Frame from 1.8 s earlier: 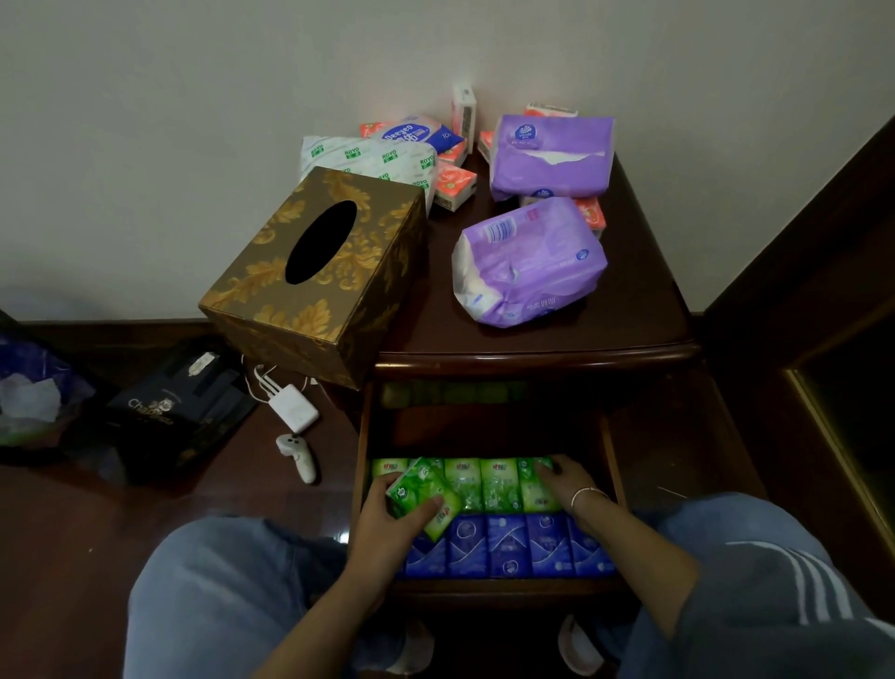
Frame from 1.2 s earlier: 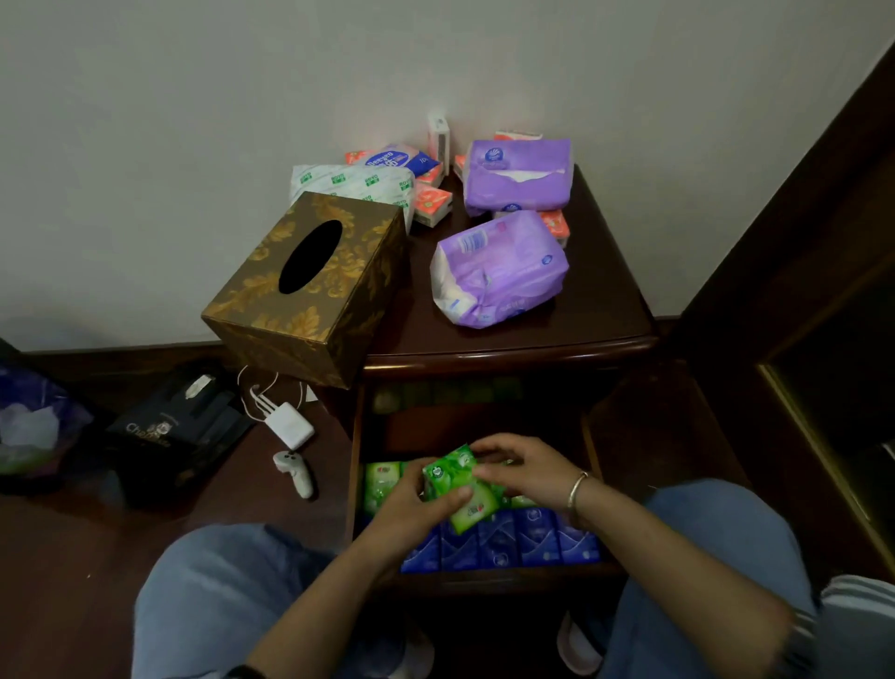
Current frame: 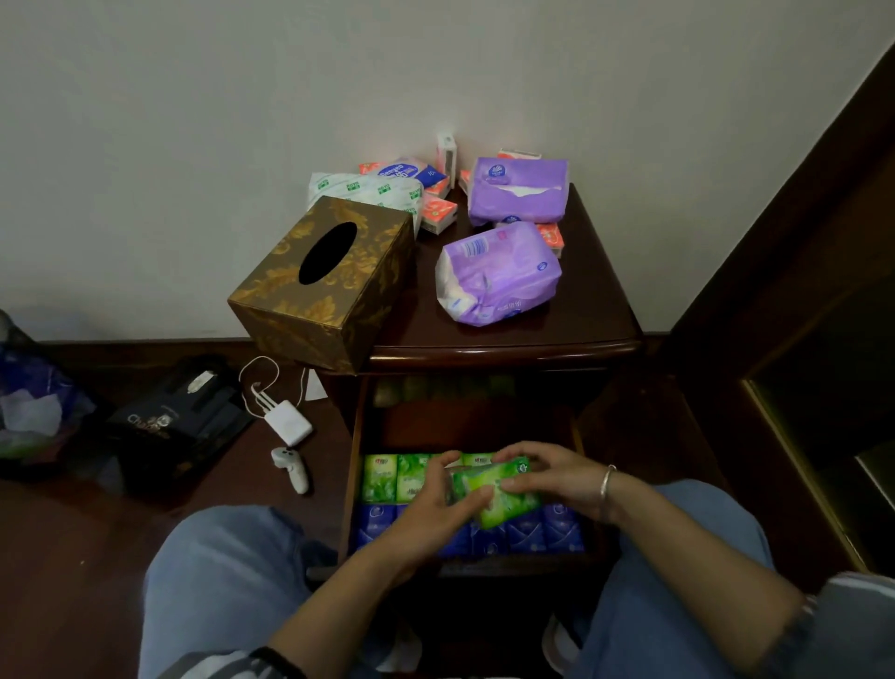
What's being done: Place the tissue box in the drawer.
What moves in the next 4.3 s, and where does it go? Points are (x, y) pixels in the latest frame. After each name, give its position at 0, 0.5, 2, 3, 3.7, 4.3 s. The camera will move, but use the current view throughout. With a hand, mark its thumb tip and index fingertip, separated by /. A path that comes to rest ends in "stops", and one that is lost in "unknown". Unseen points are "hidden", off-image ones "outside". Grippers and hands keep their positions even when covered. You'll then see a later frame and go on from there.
green pocket tissue packs: (498, 491) (556, 474) hidden (548, 474) stops
white and green tissue pack: (366, 193) (366, 193) (366, 193) (366, 193) (366, 193) (354, 211)
left hand: (492, 489)/(467, 454) (383, 484)/(365, 467) (380, 470)/(365, 455) (362, 312)/(339, 263) (352, 327)/(340, 272) (350, 327)/(339, 269)
right hand: (501, 487)/(492, 463) (550, 474)/(536, 447) (512, 441)/(515, 427) (534, 364)/(546, 323) (420, 195)/(432, 190) (406, 213)/(414, 211)

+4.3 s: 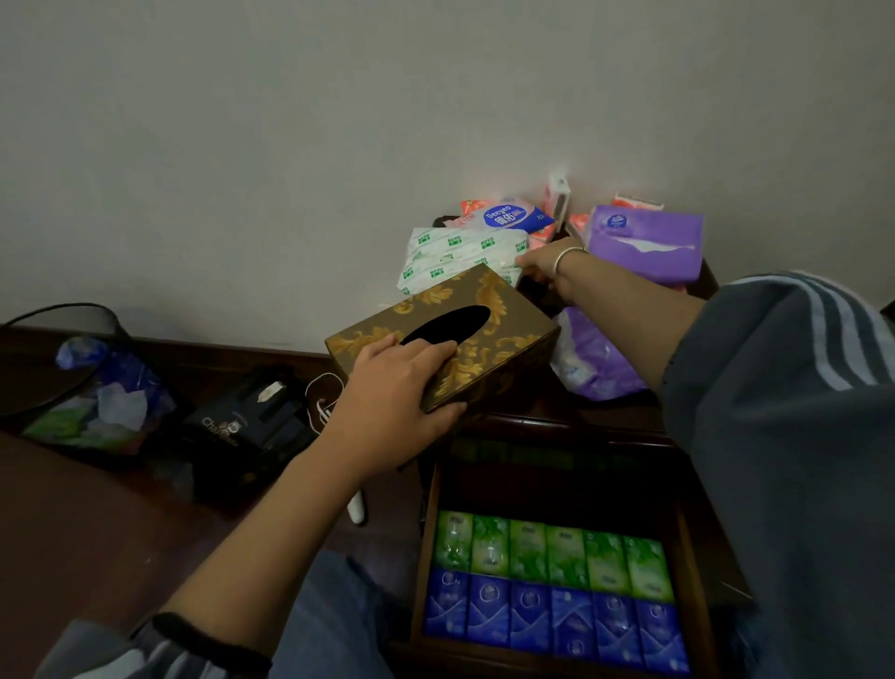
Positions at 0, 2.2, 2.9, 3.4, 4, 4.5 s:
gold patterned tissue box: (445, 347) (449, 542) (538, 553) (525, 520) (512, 498) (509, 496)
white and green tissue pack: (463, 258) (624, 506) stops
left hand: (466, 398)/(457, 332) (450, 621)/(454, 538) (484, 553)/(451, 504) (459, 555)/(464, 498) (445, 525)/(456, 477) (444, 519)/(441, 466)
right hand: (514, 262)/(523, 260) (627, 535)/(627, 534) (606, 547)/(611, 560) (591, 496)/(597, 517) (579, 472)/(572, 486) (567, 519)/(558, 489)

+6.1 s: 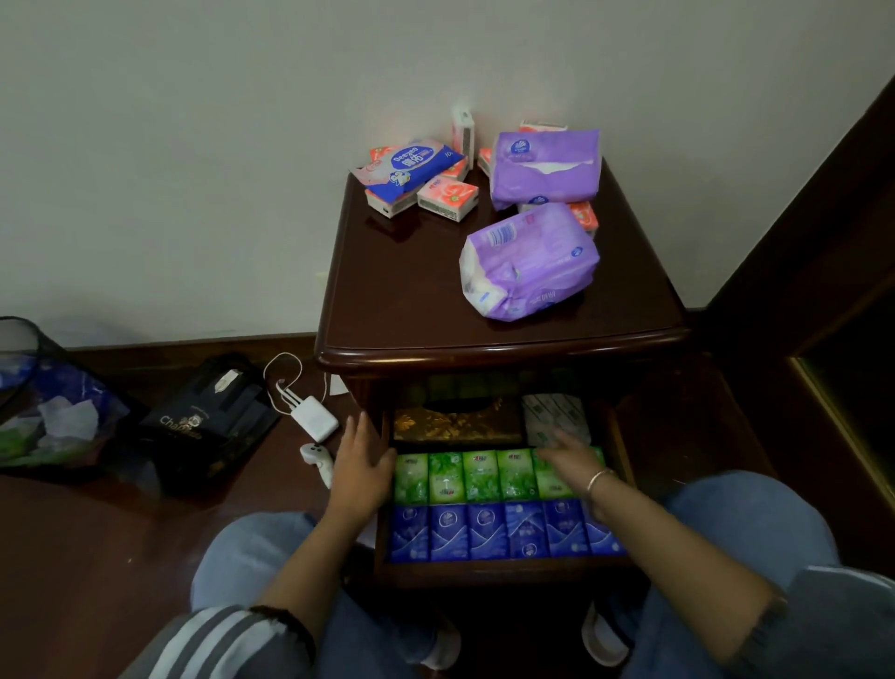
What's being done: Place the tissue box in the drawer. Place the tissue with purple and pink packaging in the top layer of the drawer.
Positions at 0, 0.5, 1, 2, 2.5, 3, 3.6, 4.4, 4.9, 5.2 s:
wooden drawer: hidden hidden (503, 397) (508, 453) stops
plump purple tissue pack: (529, 260) (529, 260) (529, 260) (529, 260) (517, 260) (517, 268) (527, 257) (592, 462) (584, 483) (589, 431)
blue and pink wipes pack: (407, 167) (407, 167) (407, 167) (407, 167) (407, 167) (414, 169) (367, 209) (464, 454) (437, 459) (446, 456)
left hand: (393, 445)/(365, 405) (375, 430)/(352, 364) (389, 437)/(380, 384) (454, 463)/(452, 501) (396, 245)/(381, 216) (399, 169)/(370, 159) (370, 201)/(365, 210) (456, 443)/(459, 458) (428, 447)/(430, 456) (440, 441)/(442, 451)
right hand: (536, 448)/(542, 422) (650, 418)/(663, 356) (629, 454)/(638, 385) (598, 452)/(591, 481) (511, 267)/(534, 215) (510, 270)/(538, 216) (530, 265)/(566, 216) (642, 386)/(646, 385) (595, 463)/(588, 421) (618, 426)/(636, 408)

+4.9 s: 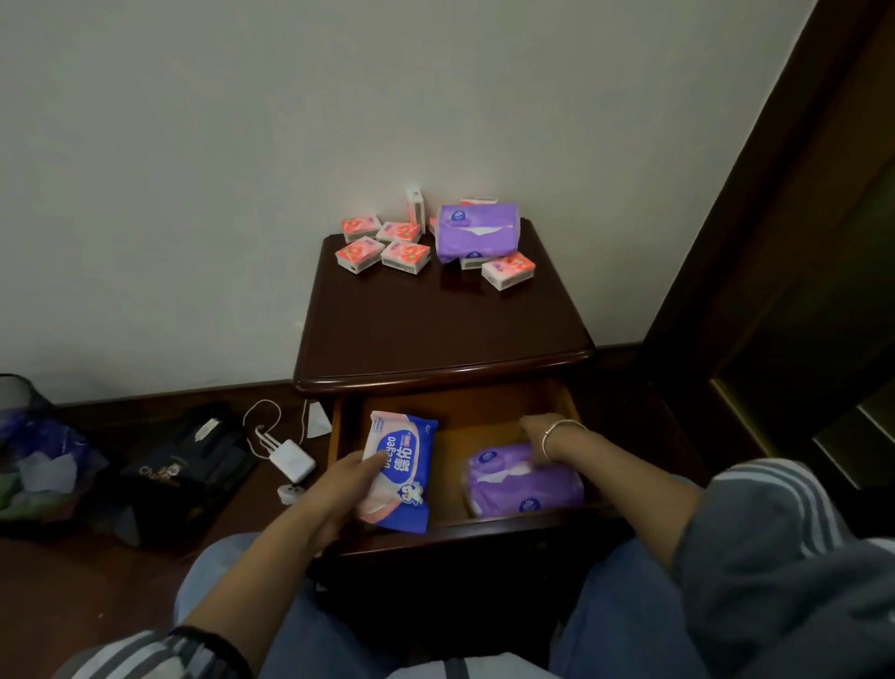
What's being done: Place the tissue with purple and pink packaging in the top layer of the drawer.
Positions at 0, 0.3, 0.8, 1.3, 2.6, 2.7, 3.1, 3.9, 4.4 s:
plump purple tissue pack: (522, 482) (522, 436) (528, 446) (531, 461) (536, 447) stops
blue and pink wipes pack: (399, 470) (408, 467) (479, 465) (472, 468) (467, 458) stops
flat purple tissue pack: (477, 231) (477, 231) (477, 231) (477, 231) (473, 215) (441, 201) (342, 315) (380, 334) (381, 337)
pink pocket tissue pack: (508, 270) (508, 270) (508, 270) (508, 270) (508, 270) (508, 270) (508, 270) (504, 284) (472, 257)
left hand: (388, 453)/(390, 463) (398, 450)/(401, 460) (470, 478)/(464, 453) (472, 486)/(470, 456) (442, 211)/(438, 209) (411, 209)/(407, 206) (310, 303)/(312, 307) (344, 329)/(343, 327) (344, 332)/(343, 330)
right hand: (529, 464)/(525, 432) (542, 429)/(558, 416) (527, 470)/(535, 422) (528, 476)/(544, 459) (520, 313)/(540, 286) (520, 313)/(541, 286) (522, 313)/(542, 291) (518, 300)/(502, 271) (475, 275)/(476, 244)

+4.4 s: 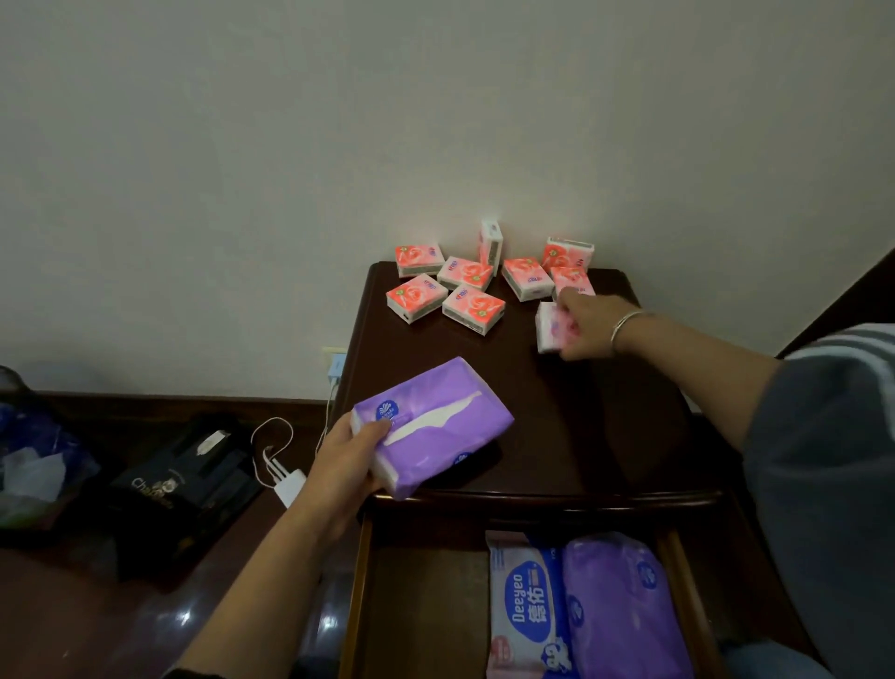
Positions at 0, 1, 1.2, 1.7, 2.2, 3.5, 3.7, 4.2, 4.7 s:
flat purple tissue pack: (434, 423) (281, 457) (234, 510) (233, 523) (422, 509) (617, 585) stops
pink pocket tissue pack: (558, 325) (504, 578) (405, 589) (392, 633) stops
pink pocket tissue pack: (551, 340) (494, 622) (410, 619) hidden hidden hidden hidden hidden hidden
pink pocket tissue pack: (568, 253) (568, 253) (568, 253) (568, 253) (568, 253) (568, 253) (568, 253) (558, 250) (547, 259)
pink pocket tissue pack: (466, 274) (466, 274) (466, 274) (466, 274) (466, 274) (466, 274) (466, 274) (476, 273) (490, 280)
pink pocket tissue pack: (474, 308) (474, 308) (474, 308) (474, 308) (474, 308) (474, 308) (474, 308) (482, 316) (489, 323)
pink pocket tissue pack: (420, 259) (420, 259) (420, 259) (420, 259) (420, 259) (420, 259) (420, 259) (427, 253) (448, 255)
left hand: (387, 415)/(385, 405) (235, 490)/(239, 461) (174, 554)/(182, 517) (164, 567)/(168, 539) (363, 559)/(358, 522) (351, 516)/(350, 486) (388, 406)/(381, 365) (476, 270)/(455, 243) (493, 280)/(481, 255)
right hand: (560, 351)/(565, 309) (465, 625)/(487, 584) (367, 637)/(433, 557) (388, 657)/(403, 641) (482, 540)/(455, 557) (684, 535)/(679, 509) (628, 390)/(636, 354) (499, 270)/(518, 249) (504, 286)/(511, 263)

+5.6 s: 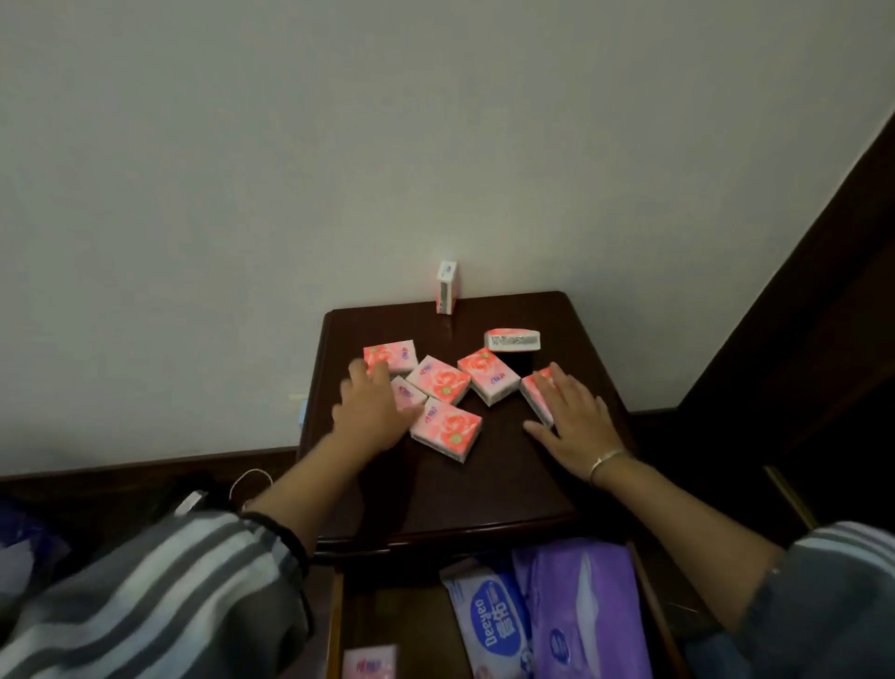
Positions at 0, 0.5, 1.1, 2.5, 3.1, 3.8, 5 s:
pink pocket tissue pack: (543, 395) (541, 391) (573, 404) (432, 663) outside outside outside
pink pocket tissue pack: (446, 428) (446, 428) (446, 428) outside outside outside hidden
pink pocket tissue pack: (404, 398) (392, 352) (385, 390) (295, 648) (297, 667) (312, 657) (383, 662)
pink pocket tissue pack: (390, 357) (402, 361) (397, 362) outside outside outside outside
left hand: (420, 404)/(384, 364) (404, 357)/(384, 323) (398, 404)/(377, 348) (310, 655)/(305, 621) (314, 674)/(303, 635) (329, 663)/(315, 623) (363, 631)/(399, 617)
right hand: (524, 421)/(535, 372) (542, 404)/(537, 372) (560, 419)/(589, 373) outside/(412, 665) outside/(433, 629) (430, 671)/(419, 616) (378, 657)/(380, 618)

